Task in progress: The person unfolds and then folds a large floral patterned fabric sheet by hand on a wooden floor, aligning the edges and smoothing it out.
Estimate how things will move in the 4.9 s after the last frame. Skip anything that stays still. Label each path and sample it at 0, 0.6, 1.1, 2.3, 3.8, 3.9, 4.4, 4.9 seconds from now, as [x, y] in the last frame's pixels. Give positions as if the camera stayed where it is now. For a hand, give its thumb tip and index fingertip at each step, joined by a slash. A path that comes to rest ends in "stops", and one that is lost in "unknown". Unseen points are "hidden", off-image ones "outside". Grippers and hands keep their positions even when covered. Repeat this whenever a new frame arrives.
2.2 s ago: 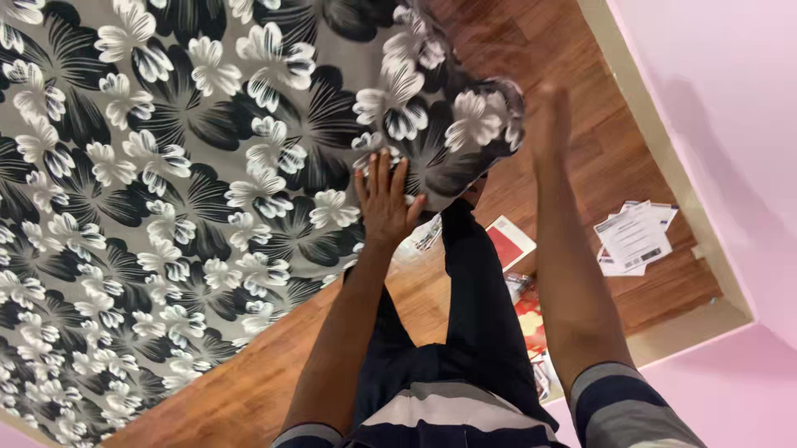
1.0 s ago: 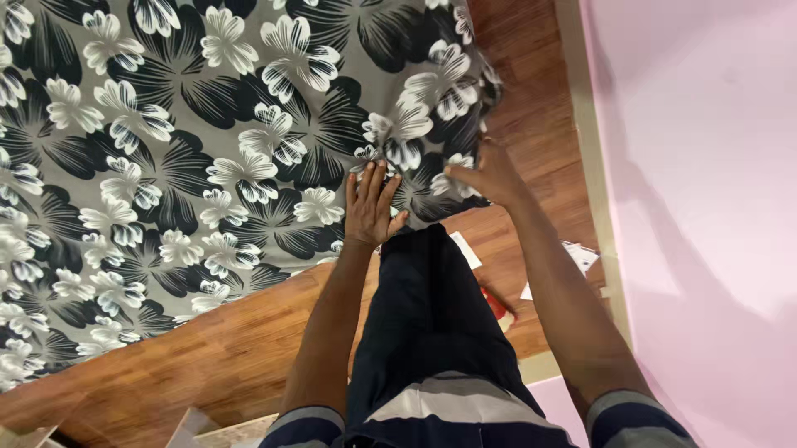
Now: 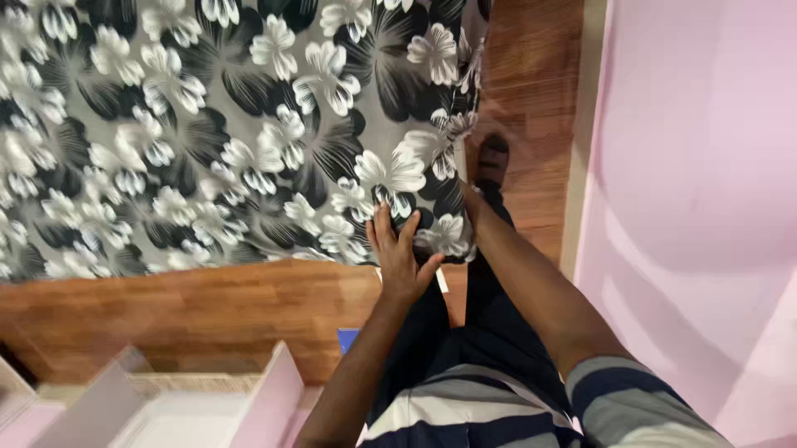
grey floral bedsheet: [224, 131] [241, 145] [243, 142] [252, 113] [220, 44] [218, 47] [201, 8] [219, 15]
left hand: [444, 253]/[414, 212] [453, 225]/[430, 194] [467, 178]/[425, 139] [460, 162]/[426, 132] outside outside outside outside
right hand: [425, 140]/[410, 149] [503, 88]/[498, 83] [491, 46]/[492, 43] [434, 26]/[408, 59] outside outside outside outside

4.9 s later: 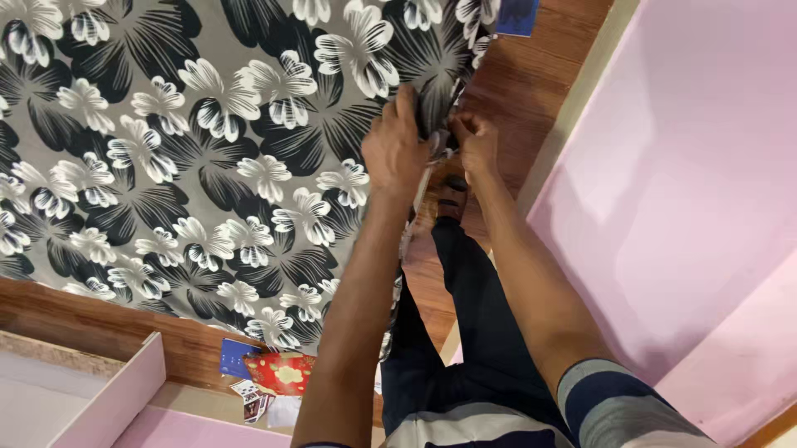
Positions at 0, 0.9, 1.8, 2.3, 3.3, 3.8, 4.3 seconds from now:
grey floral bedsheet: [218, 149] [216, 159] [251, 192] [256, 198] [261, 200] [236, 203] [247, 176]
left hand: [435, 136]/[404, 83] [438, 134]/[441, 84] [382, 234]/[352, 207] [334, 315]/[302, 305] [221, 291]/[226, 301] [193, 303]/[192, 308] [183, 263]/[146, 272]
right hand: [451, 118]/[449, 122] [453, 44]/[444, 44] [373, 211]/[378, 195] [333, 278]/[330, 244] [330, 293]/[310, 276] [331, 295]/[311, 278] [336, 292]/[315, 274]

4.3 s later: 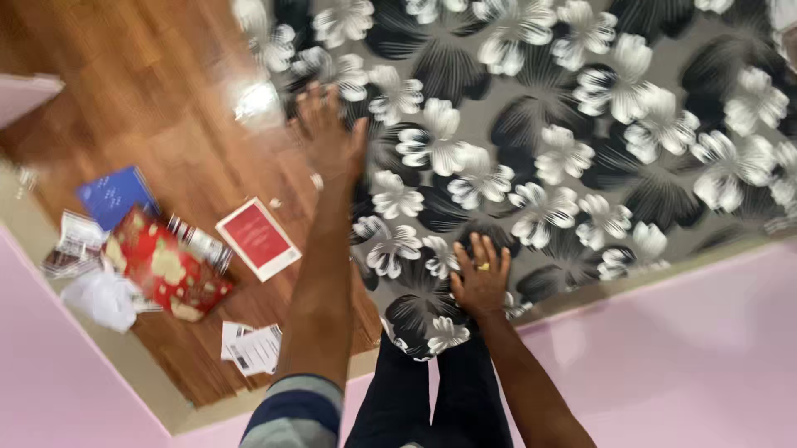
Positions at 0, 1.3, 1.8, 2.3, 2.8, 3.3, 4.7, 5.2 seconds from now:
grey floral bedsheet: [548, 137] [508, 141] [460, 124] [502, 96] [572, 97] [619, 60] [649, 50] [713, 23]
left hand: [364, 114]/[329, 81] [287, 39]/[242, 50] [435, 87]/[383, 54] [570, 275]/[582, 219] [569, 273]/[574, 217] [575, 272]/[589, 216] [758, 240]/outside outside
right hand: [452, 271]/[457, 243] [411, 286]/[420, 253] [405, 291]/[416, 254] [420, 297]/[425, 266] [617, 303]/[623, 287] [674, 230]/[670, 229] [735, 222]/[724, 218] [773, 199]/[761, 182]

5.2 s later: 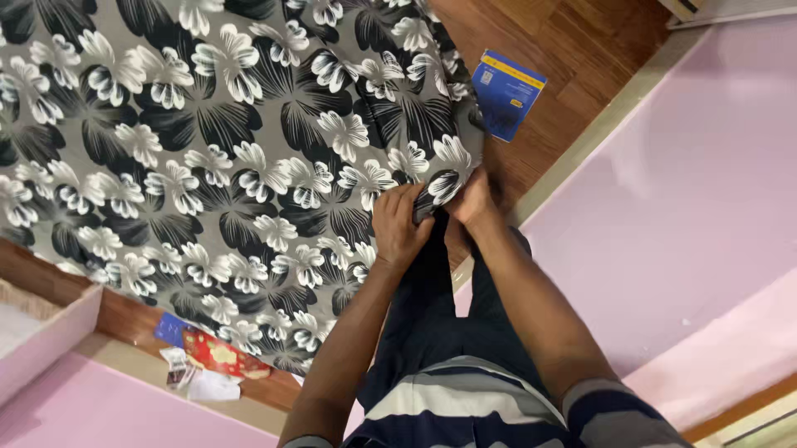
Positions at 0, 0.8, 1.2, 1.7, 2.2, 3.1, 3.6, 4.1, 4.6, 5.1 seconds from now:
grey floral bedsheet: [224, 156] [263, 178] [244, 174] [250, 180] [255, 198] [261, 208] [273, 217] [282, 210] [283, 224] [285, 223]
left hand: [427, 217]/[419, 184] [462, 183]/[434, 164] [444, 180]/[426, 181] [460, 188]/[441, 180] [463, 193]/[432, 170] [454, 154]/[398, 152] [443, 162]/[404, 159] [424, 135]/[381, 149] [429, 150]/[388, 159] [440, 144]/[395, 149]
right hand: [468, 147]/[447, 142] [480, 126]/[469, 137] [442, 126]/[432, 120] [420, 132]/[404, 135] [448, 151]/[449, 120] [423, 85]/[422, 90] [431, 103]/[412, 95] [402, 90]/[397, 106] [384, 84]/[378, 96] [380, 93]/[376, 104]

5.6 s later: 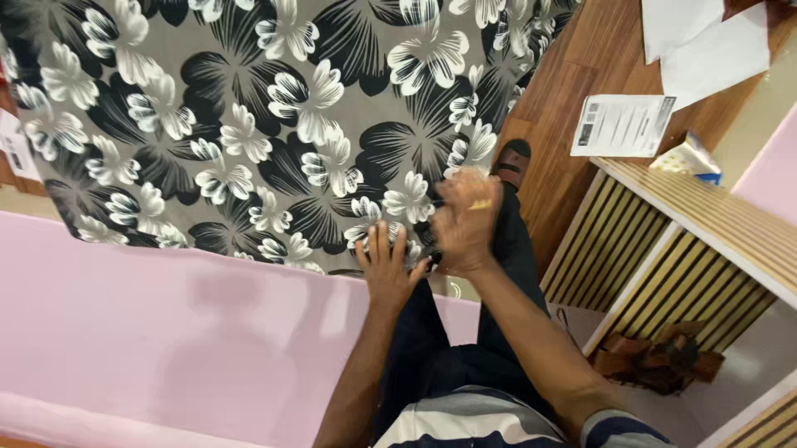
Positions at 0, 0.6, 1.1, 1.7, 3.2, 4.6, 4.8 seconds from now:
grey floral bedsheet: [261, 124] [269, 118] [284, 107] [315, 84] [271, 67] [263, 83] [263, 64]
left hand: [427, 259]/[400, 229] [442, 241]/[409, 212] [458, 171]/[417, 135] [453, 159]/[412, 129] [486, 142]/[431, 106] [451, 227]/[428, 194] [493, 173]/[457, 137]
right hand: [441, 210]/[441, 188] [535, 145]/[546, 128] [478, 108]/[489, 81] [507, 80]/[510, 69] [480, 102]/[482, 92] [535, 71]/[519, 82] [517, 18]/[504, 28]

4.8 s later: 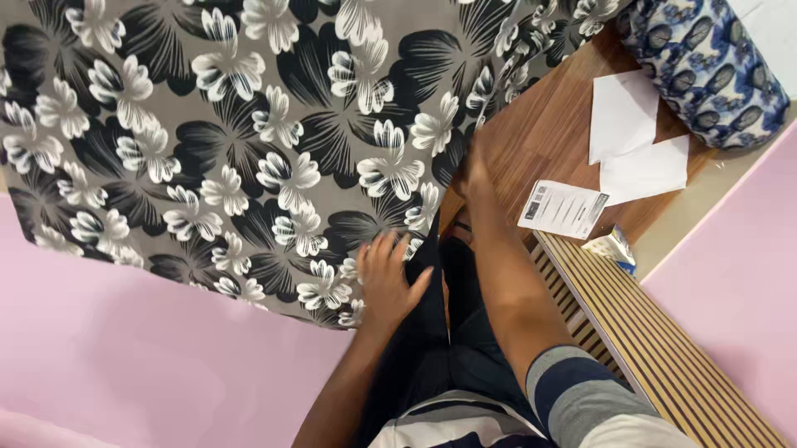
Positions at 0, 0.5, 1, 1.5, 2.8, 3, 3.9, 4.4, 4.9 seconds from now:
grey floral bedsheet: [249, 137] [243, 111] [244, 89] [237, 85] [332, 81] [309, 89] [276, 123] [297, 103] [274, 112]
left hand: [428, 271]/[403, 240] [443, 142]/[409, 98] [417, 139]/[404, 115] [425, 138]/[417, 116] [285, 278]/[276, 317] [289, 283]/[297, 307] [149, 240]/[166, 251] [136, 236]/[124, 254] [152, 199]/[116, 203]
right hand: [475, 132]/[466, 131] [489, 121]/[491, 107] [451, 98]/[449, 94] [431, 75]/[422, 78] [357, 122]/[335, 74] [358, 118]/[338, 70] [364, 284]/[326, 301] [365, 298]/[329, 303] [360, 309]/[319, 307]

